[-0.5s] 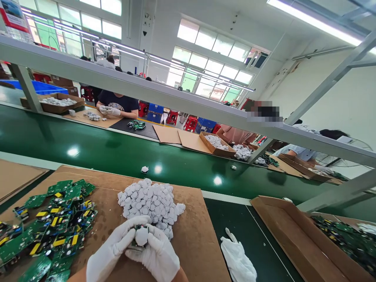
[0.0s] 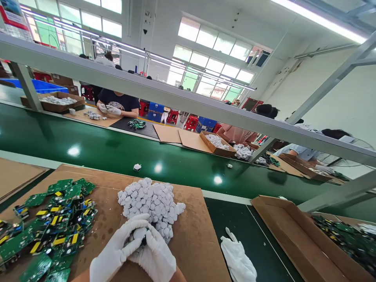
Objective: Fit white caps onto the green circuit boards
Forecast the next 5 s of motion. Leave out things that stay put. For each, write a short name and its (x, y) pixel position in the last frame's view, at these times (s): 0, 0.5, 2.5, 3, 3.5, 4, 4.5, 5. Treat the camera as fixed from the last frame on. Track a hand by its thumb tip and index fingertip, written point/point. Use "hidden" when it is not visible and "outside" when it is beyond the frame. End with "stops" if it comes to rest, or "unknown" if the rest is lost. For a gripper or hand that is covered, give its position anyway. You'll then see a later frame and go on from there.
green circuit board: (142, 239) (138, 241) (113, 180) stops
white cap: (139, 234) (141, 241) (113, 178) stops
left hand: (141, 235)/(148, 222) (136, 241)/(147, 222) (92, 210)/(105, 204) unknown
right hand: (143, 228)/(137, 222) (139, 232)/(136, 235) (122, 241)/(121, 255) (163, 247)/(157, 239) (163, 242)/(168, 244) (171, 236)/(166, 232) (177, 219)/(174, 216) (180, 235)/(175, 230)

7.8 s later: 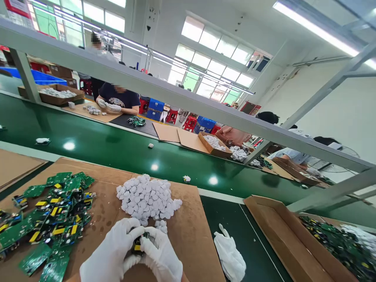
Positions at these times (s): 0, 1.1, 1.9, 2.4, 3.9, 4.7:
green circuit board: (139, 244) (143, 229) (140, 232) (146, 232) (144, 220) (149, 225)
left hand: (133, 251)/(147, 233) (141, 233)/(150, 219) (142, 238)/(149, 218) (140, 230)/(151, 219) (145, 222)/(150, 209) (138, 231)/(151, 216)
right hand: (143, 237)/(137, 232) (145, 225)/(140, 226) (148, 225)/(147, 230) (152, 222)/(145, 213) (149, 217)/(144, 217) (148, 221)/(142, 231)

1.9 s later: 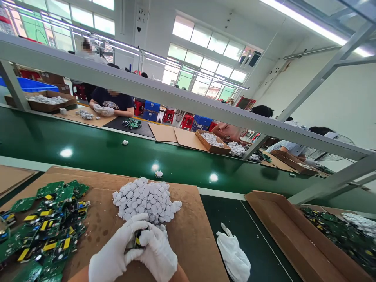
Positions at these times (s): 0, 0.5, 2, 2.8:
green circuit board: (137, 240) (144, 240) (140, 228) (146, 232)
left hand: (140, 246)/(147, 224) (138, 237)/(149, 225) (142, 229)/(147, 215) (136, 239)/(149, 222)
right hand: (145, 232)/(144, 238) (149, 229)/(142, 219) (146, 224)/(141, 224) (145, 228)/(139, 239)

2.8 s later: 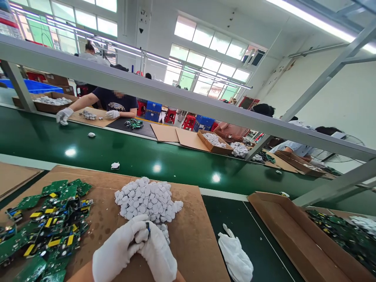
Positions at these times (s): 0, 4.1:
green circuit board: (147, 230) (7, 168)
white cap: (143, 234) (9, 164)
left hand: (137, 238)/(150, 221) (154, 247)/(161, 239)
right hand: (146, 227)/(140, 237) (159, 242)/(156, 231)

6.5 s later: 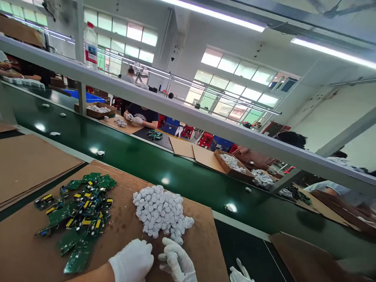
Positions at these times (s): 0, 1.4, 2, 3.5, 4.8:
green circuit board: hidden (147, 265) (145, 266) (143, 266) (149, 246)
white cap: hidden (169, 274) (162, 265) (150, 262) hidden
left hand: (145, 269)/(145, 265) (142, 274)/(146, 257) (139, 271)/(146, 255) (140, 269)/(146, 255) (145, 242)/(161, 236)
right hand: (167, 244)/(162, 247) (156, 258)/(154, 266) (157, 264)/(156, 250) (148, 266)/(147, 256) (153, 235)/(147, 236)

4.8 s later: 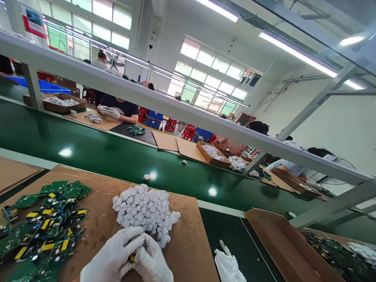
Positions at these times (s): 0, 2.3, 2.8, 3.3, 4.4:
green circuit board: (133, 254) hidden hidden (135, 261) (141, 252)

